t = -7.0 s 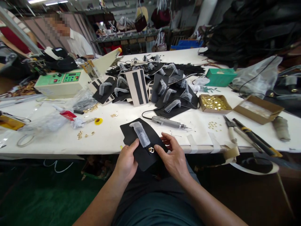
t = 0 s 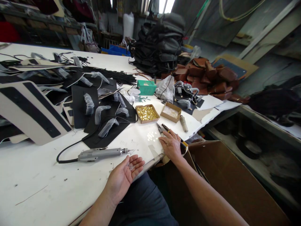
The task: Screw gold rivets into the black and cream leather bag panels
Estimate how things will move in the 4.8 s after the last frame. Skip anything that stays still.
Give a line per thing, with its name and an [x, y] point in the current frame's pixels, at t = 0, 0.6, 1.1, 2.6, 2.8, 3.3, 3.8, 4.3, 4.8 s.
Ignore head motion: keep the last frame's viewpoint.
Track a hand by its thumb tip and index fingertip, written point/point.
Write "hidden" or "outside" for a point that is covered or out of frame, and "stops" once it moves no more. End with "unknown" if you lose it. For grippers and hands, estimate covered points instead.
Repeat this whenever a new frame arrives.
right hand: [161, 139]/[159, 139] [163, 135]/[160, 134] [157, 138]/[155, 139] [157, 139]/[155, 140] [157, 140]/[154, 141] [162, 139]/[158, 135] [133, 169]/[128, 169] [156, 140]/[154, 140] [155, 142]/[153, 143]

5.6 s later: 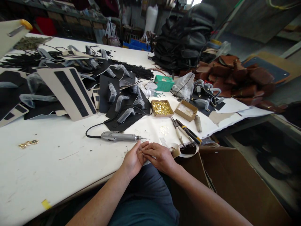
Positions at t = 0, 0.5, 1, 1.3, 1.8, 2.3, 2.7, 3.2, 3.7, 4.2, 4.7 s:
right hand: [145, 155]/[141, 155] [163, 135]/[162, 137] [170, 128]/[170, 129] [170, 128]/[169, 130] [170, 128]/[168, 129] [169, 126]/[167, 127] [166, 126]/[164, 128] [166, 128]/[164, 129] [161, 130]/[159, 130] [144, 150]/[142, 149] [142, 149]/[140, 148]

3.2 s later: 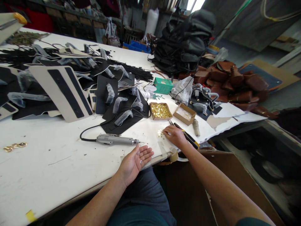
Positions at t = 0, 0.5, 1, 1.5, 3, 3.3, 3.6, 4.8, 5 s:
right hand: [165, 131]/[163, 133] [159, 135]/[157, 134] [141, 155]/[139, 153] [139, 154]/[137, 153] [161, 130]/[161, 132] [161, 130]/[161, 133] [161, 131]/[161, 133] [165, 127]/[164, 128] [159, 136]/[158, 137]

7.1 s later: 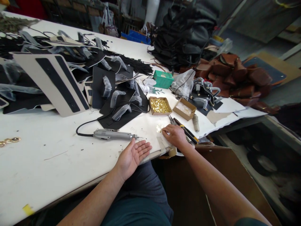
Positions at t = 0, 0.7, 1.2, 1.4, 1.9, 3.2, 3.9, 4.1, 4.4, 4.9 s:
left hand: [135, 138]/[146, 142] [144, 150]/[145, 142] [143, 145]/[145, 141] [143, 145]/[146, 141] [137, 140]/[145, 141] [142, 142]/[144, 143] stops
right hand: [164, 130]/[163, 133] [184, 115]/[183, 114] [180, 110]/[182, 109] [180, 110]/[182, 110] [161, 128]/[161, 129] [155, 134]/[154, 136] [164, 127]/[164, 128] [163, 127]/[163, 129] [164, 128]/[162, 129] [166, 126]/[165, 127]

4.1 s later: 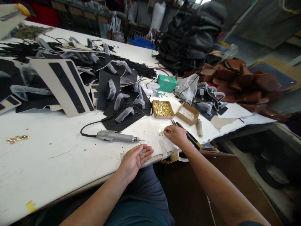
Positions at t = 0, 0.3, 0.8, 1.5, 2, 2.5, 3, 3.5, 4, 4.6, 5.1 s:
left hand: [143, 145]/[146, 146] [143, 145]/[146, 146] [142, 146]/[146, 147] [135, 143]/[145, 146] stops
right hand: [165, 131]/[165, 132] [166, 131]/[164, 133] [168, 130]/[168, 131] [145, 153]/[143, 152] [162, 138]/[161, 140] [165, 135]/[164, 137] [164, 137]/[163, 138] [159, 140]/[157, 139] [146, 150]/[141, 149] [163, 134]/[161, 136] [162, 135]/[161, 137]

